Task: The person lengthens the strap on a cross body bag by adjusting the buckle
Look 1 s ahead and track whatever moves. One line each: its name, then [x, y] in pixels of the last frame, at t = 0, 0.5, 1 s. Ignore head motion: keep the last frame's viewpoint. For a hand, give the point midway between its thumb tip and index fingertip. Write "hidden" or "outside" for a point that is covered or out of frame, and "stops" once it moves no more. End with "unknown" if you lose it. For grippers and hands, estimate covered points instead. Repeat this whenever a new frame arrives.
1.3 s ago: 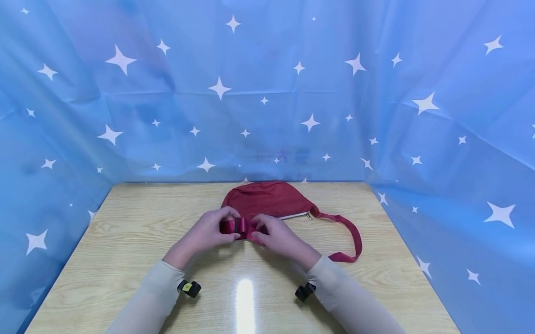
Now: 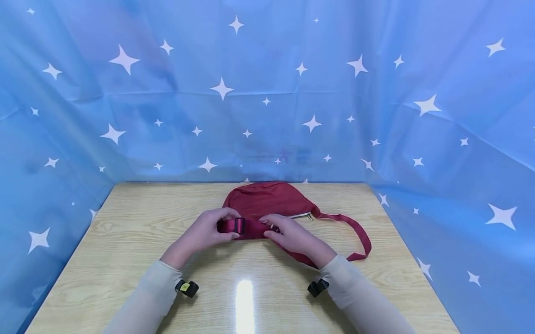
left hand: [244, 228] [244, 228] [226, 223]
right hand: [267, 228] [246, 227] [253, 226]

